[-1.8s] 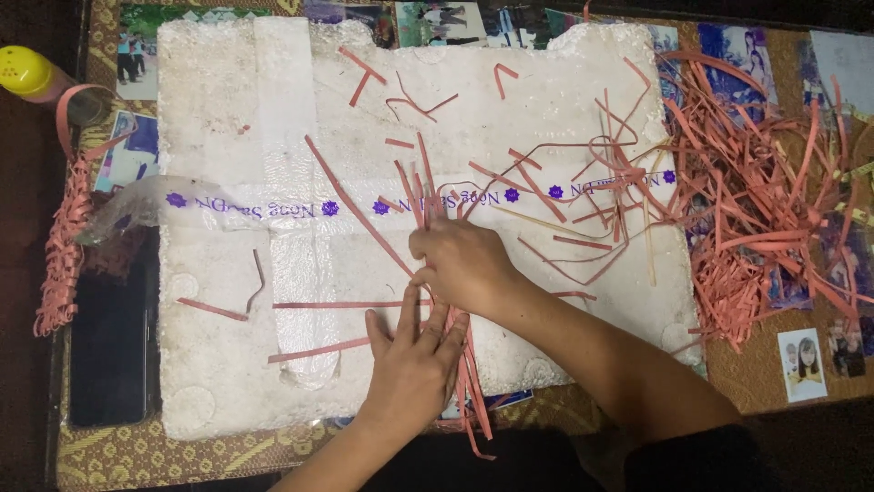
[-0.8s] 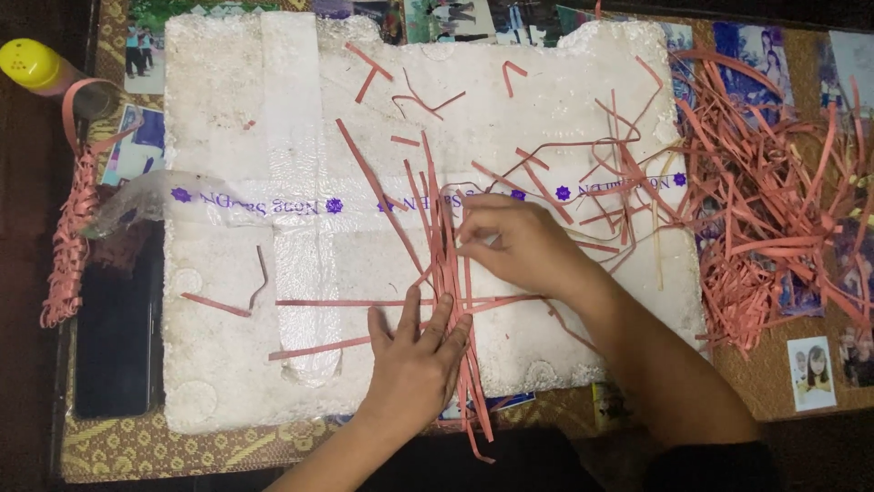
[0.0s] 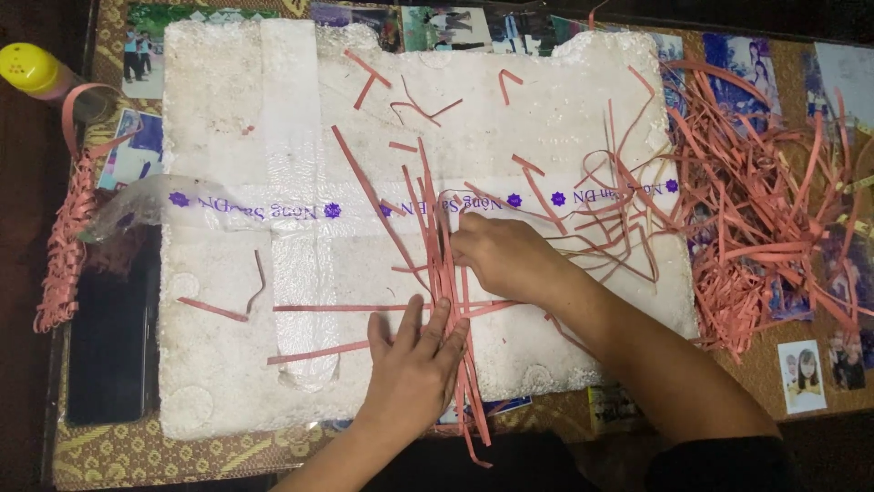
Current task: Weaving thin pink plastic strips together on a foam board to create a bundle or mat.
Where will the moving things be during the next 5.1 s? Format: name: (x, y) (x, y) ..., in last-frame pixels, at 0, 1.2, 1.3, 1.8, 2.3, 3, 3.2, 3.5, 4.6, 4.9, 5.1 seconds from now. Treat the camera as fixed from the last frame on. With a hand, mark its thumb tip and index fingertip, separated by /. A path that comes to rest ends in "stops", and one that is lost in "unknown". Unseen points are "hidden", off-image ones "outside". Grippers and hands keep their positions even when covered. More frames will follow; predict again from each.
thin pink plastic strip: (526, 267) (529, 271) (530, 275) (530, 269) (531, 268) (531, 268) (531, 268) (522, 248) (527, 238) stops
right hand: (460, 258)/(466, 261) (466, 280)/(469, 290) (463, 276)/(467, 281) (442, 299)/(440, 305) (421, 261)/(415, 273) (417, 268)/(408, 278) (418, 272)/(415, 278) (412, 276)/(405, 289) (476, 264)/(478, 266) (510, 261)/(488, 247) (498, 257)/(492, 255)

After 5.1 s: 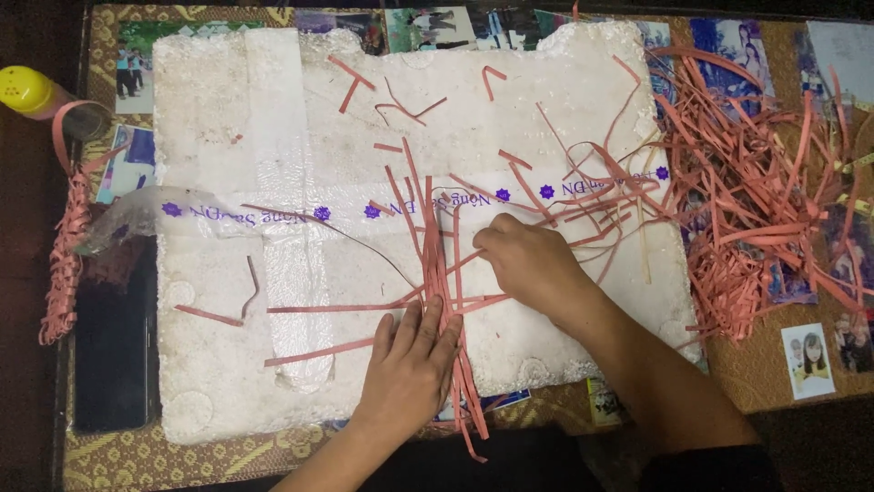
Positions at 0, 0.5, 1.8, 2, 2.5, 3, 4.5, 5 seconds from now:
thin pink plastic strip: (516, 232) (496, 267) (469, 286) (469, 290) (469, 285) stops
left hand: (454, 354)/(457, 317) (453, 357)/(458, 319) (450, 362)/(455, 322) (451, 360)/(455, 321) (452, 360)/(455, 322) (434, 358)/(444, 310) (428, 326)/(420, 284) (432, 322)/(429, 290)
right hand: (488, 253)/(483, 251) (469, 269)/(474, 278) (475, 280)/(462, 288) (480, 281)/(466, 292) (457, 293)/(441, 290) (449, 330)/(440, 297) stops

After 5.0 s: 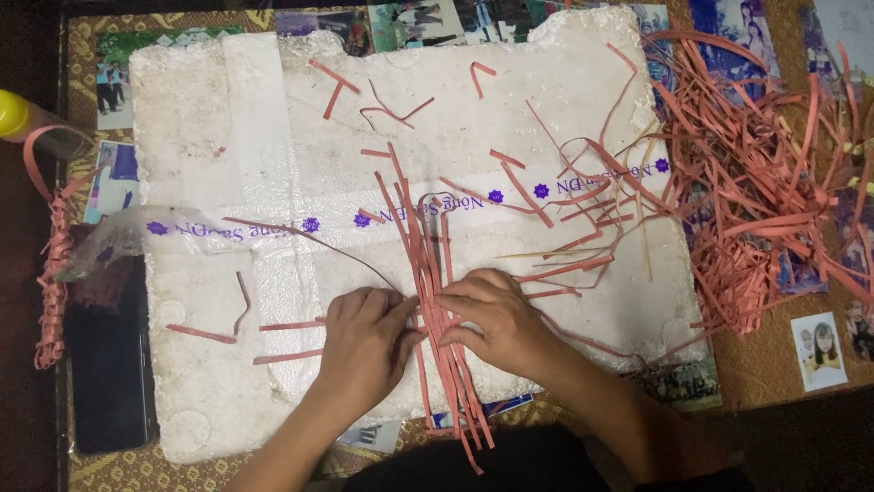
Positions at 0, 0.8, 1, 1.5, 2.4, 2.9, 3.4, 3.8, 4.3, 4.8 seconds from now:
left hand: (423, 330)/(418, 298) (424, 329)/(419, 302) (425, 332)/(416, 307) (411, 326)/(413, 314) (417, 340)/(425, 323) (424, 331)/(427, 319) (419, 327)/(429, 318) (418, 318)/(426, 317) (425, 320)/(433, 310) (420, 321)/(432, 312)
right hand: (438, 343)/(434, 302) (437, 337)/(434, 311) (438, 337)/(433, 312) (443, 337)/(439, 318) (445, 334)/(439, 316) (470, 312)/(450, 316) (465, 313)/(451, 313) (466, 307)/(449, 313) (458, 311)/(453, 317) (455, 312)/(453, 319)

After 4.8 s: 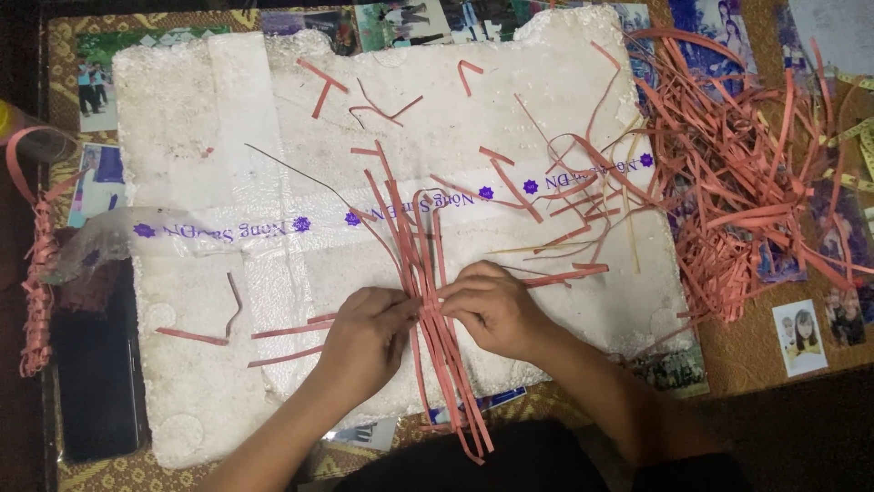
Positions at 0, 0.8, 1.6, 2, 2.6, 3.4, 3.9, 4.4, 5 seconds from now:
left hand: (411, 319)/(422, 309) (408, 330)/(408, 328) (409, 324)/(406, 321) (412, 332)/(410, 329) (433, 320)/(431, 304) (436, 324)/(428, 313) (435, 323)/(428, 314) (432, 320)/(432, 304) (437, 319)/(434, 306)
right hand: (444, 308)/(443, 316) (447, 307)/(443, 316) (445, 308)/(443, 313) (445, 308)/(442, 312) (447, 309)/(435, 296) (457, 317)/(449, 293) (452, 326)/(451, 301) (459, 334)/(455, 317) (457, 332)/(451, 316)

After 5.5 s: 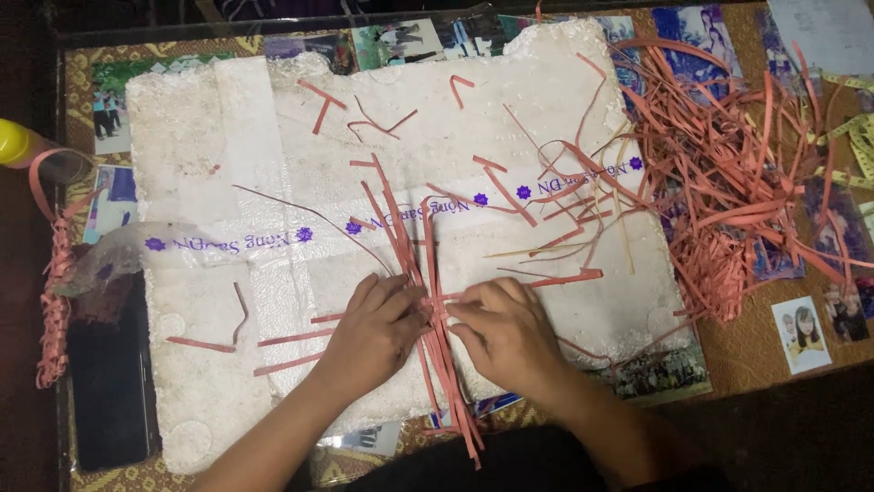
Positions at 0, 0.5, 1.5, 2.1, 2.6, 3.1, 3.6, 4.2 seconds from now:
thin pink plastic strip: hidden hidden hidden hidden (741, 138) (833, 155) (724, 204) (568, 274)
left hand: (434, 327)/(427, 317) (424, 326)/(419, 315) (430, 341)/(432, 312) (452, 355)/(443, 312) stops
right hand: (454, 328)/(450, 314) (447, 322)/(438, 300) (443, 319)/(437, 305) (445, 316)/(438, 305) (735, 115)/(741, 106) outside unknown

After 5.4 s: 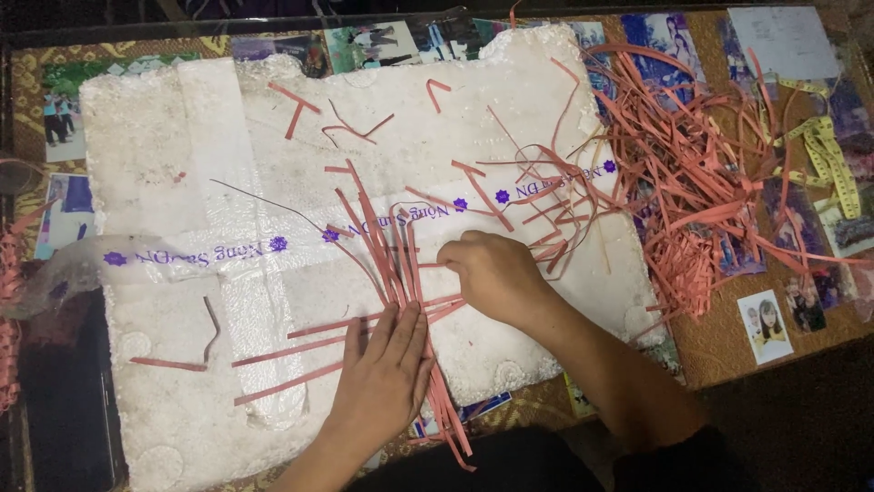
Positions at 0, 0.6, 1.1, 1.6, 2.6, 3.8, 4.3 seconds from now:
thin pink plastic strip: (533, 246) (526, 250) (521, 253) (518, 254) (518, 255) (511, 274) (508, 268)
right hand: (458, 263)/(441, 267) (444, 265)/(434, 271) (431, 262)/(426, 265) (419, 258)/(412, 263) (427, 262)/(425, 270) (406, 265)/(396, 262) (406, 260)/(387, 244)

